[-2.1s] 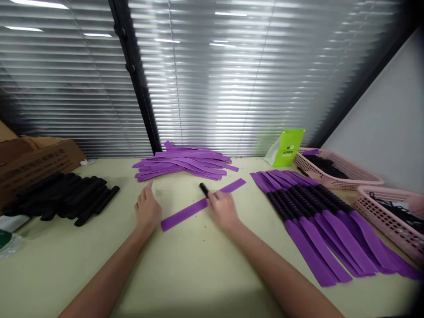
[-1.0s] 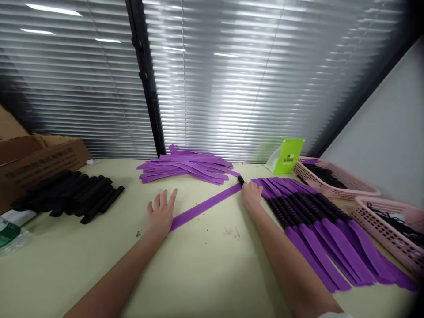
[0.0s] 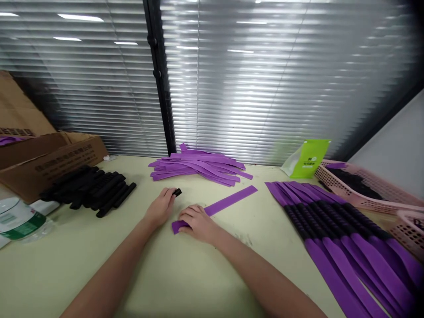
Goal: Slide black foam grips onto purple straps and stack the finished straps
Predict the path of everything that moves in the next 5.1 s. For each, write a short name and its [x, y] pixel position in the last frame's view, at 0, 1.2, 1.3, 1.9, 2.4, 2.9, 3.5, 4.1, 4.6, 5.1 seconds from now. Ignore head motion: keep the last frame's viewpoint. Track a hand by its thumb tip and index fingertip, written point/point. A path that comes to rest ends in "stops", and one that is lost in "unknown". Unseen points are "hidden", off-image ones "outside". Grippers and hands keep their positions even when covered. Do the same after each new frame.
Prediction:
purple strap: [216, 208] [224, 209] [225, 209] [225, 206] [226, 207] [227, 206] [225, 212] stops
black foam grip: [171, 198] [177, 206] [177, 206] [176, 208] [176, 208] [177, 208] [170, 208] [173, 209] [174, 210] [165, 204]
left hand: [175, 198]/[177, 189] [185, 206]/[190, 198] [185, 206]/[189, 198] [186, 209]/[189, 203] [186, 207]/[188, 202] [187, 208]/[189, 204] [180, 206]/[184, 202] [186, 210]/[188, 205] [187, 212]/[189, 207] [180, 208]/[182, 204]
right hand: [179, 231]/[179, 222] [189, 211]/[188, 201] [189, 212]/[187, 202] [191, 210]/[186, 207] [188, 211]/[187, 205] [190, 210]/[190, 209] [190, 213]/[188, 210] [193, 211]/[190, 210] [191, 213]/[186, 212] [186, 215]/[184, 206]

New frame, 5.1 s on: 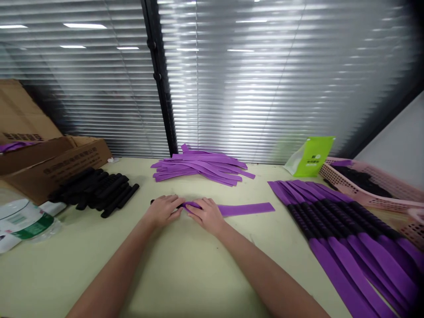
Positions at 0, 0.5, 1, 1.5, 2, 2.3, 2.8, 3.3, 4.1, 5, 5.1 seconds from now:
right hand: [188, 215]/[186, 206] [189, 214]/[190, 204] [192, 209]/[191, 210] [194, 209]/[192, 210] [194, 210]/[192, 211] [196, 207]/[193, 206] [191, 212]/[187, 212] [191, 213]/[187, 212] [187, 214]/[186, 207] [189, 212]/[188, 207] [190, 211]/[188, 208]

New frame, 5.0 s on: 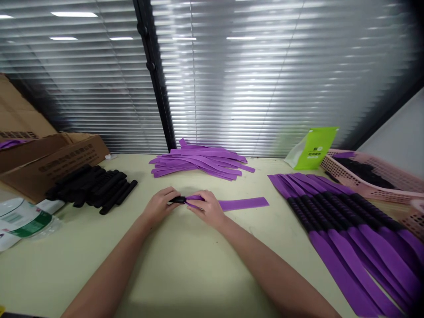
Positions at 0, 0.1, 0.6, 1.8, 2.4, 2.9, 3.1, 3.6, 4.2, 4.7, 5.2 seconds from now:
purple strap: [222, 205] [221, 206] [219, 203] [217, 206] [209, 204] [200, 201] [199, 202] [199, 203] [198, 203] [201, 199] [211, 203]
black foam grip: [171, 201] [171, 201] [173, 199] [176, 202] [179, 204] [173, 199] [176, 202] [179, 205] [178, 203] [185, 198] [188, 201]
left hand: [181, 201]/[182, 197] [181, 201]/[182, 197] [181, 200]/[183, 196] [186, 203]/[188, 198] [189, 206]/[191, 201] [182, 201]/[184, 196] [186, 203]/[188, 198] [190, 205]/[191, 201] [188, 204]/[190, 201] [183, 200]/[181, 196] [181, 203]/[177, 199]
right hand: [188, 208]/[186, 202] [189, 207]/[187, 203] [187, 208]/[186, 200] [188, 209]/[188, 204] [191, 210]/[189, 208] [190, 207]/[187, 202] [192, 207]/[188, 203] [188, 210]/[190, 208] [190, 209]/[189, 207] [193, 203]/[195, 204] [190, 205]/[191, 197]

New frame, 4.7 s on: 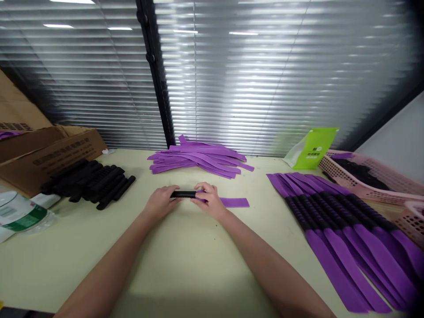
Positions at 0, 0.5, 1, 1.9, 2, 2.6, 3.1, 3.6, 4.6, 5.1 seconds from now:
purple strap: [200, 196] [210, 200] [197, 192] [200, 194] [199, 195] [194, 195] stops
black foam grip: [184, 194] [186, 198] [202, 192] [209, 192] [208, 192] [198, 195] stops
left hand: [181, 197]/[180, 192] [179, 199]/[176, 196] [170, 194]/[167, 193] [163, 186]/[165, 179] [167, 190]/[168, 181] [186, 198]/[188, 191] [172, 183]/[173, 179] [154, 181]/[152, 176] [138, 177]/[139, 176] [142, 176]/[143, 178]
right hand: [191, 200]/[194, 201] [189, 202]/[189, 194] [201, 196]/[205, 187] [228, 178]/[228, 169] [216, 190]/[216, 178] [206, 199]/[209, 192] [215, 190]/[215, 186] [225, 180]/[223, 175] [239, 171]/[228, 173] [211, 192]/[211, 184]

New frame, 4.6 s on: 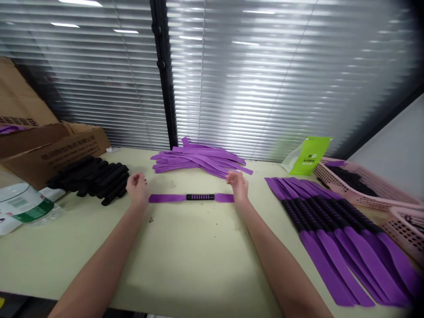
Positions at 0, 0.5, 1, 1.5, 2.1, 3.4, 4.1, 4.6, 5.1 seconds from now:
purple strap: [198, 197] [198, 197] [194, 197] [195, 198] [197, 200] [298, 216] [300, 217] [291, 215] [291, 215]
black foam grip: [200, 197] [200, 197] [196, 197] [197, 198] [196, 199] [298, 216] [300, 217] [291, 215] [291, 215]
left hand: [143, 176]/[143, 175] [147, 174]/[147, 176] [189, 200]/[190, 197] [189, 202]/[189, 197] [185, 199]/[190, 195] [201, 211]/[204, 198] [200, 211]/[202, 193] stops
right hand: [240, 173]/[228, 175] [212, 192]/[212, 185] [203, 200]/[204, 194] [226, 177]/[223, 177] [199, 204]/[198, 200] [296, 204]/[301, 206] [292, 207]/[295, 205] [222, 181]/[221, 173] [220, 175]/[219, 173]

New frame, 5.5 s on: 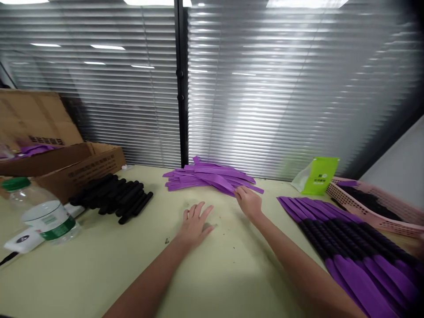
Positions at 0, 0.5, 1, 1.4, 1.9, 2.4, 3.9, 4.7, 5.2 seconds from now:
purple strap: [219, 185] [228, 220] [228, 227] [228, 231] [229, 230] [230, 225] [223, 254] [223, 221] [229, 223]
black foam grip: hidden hidden [127, 203] [162, 191] [236, 226] [255, 215] [275, 210] [222, 225] [256, 205]
left hand: [212, 225]/[211, 207] [206, 218]/[205, 211] [133, 201]/[132, 190] [164, 196]/[164, 190] [222, 241]/[221, 224] [209, 225]/[210, 222] [221, 243]/[216, 235] [194, 213]/[193, 205] [196, 219]/[198, 208]
right hand: [238, 194]/[236, 195] [245, 229]/[242, 215] [239, 242]/[233, 232] [240, 238]/[236, 232] [241, 230]/[238, 225] [260, 219]/[255, 214] [273, 210]/[273, 209] [221, 226]/[219, 221] [253, 206]/[253, 208]

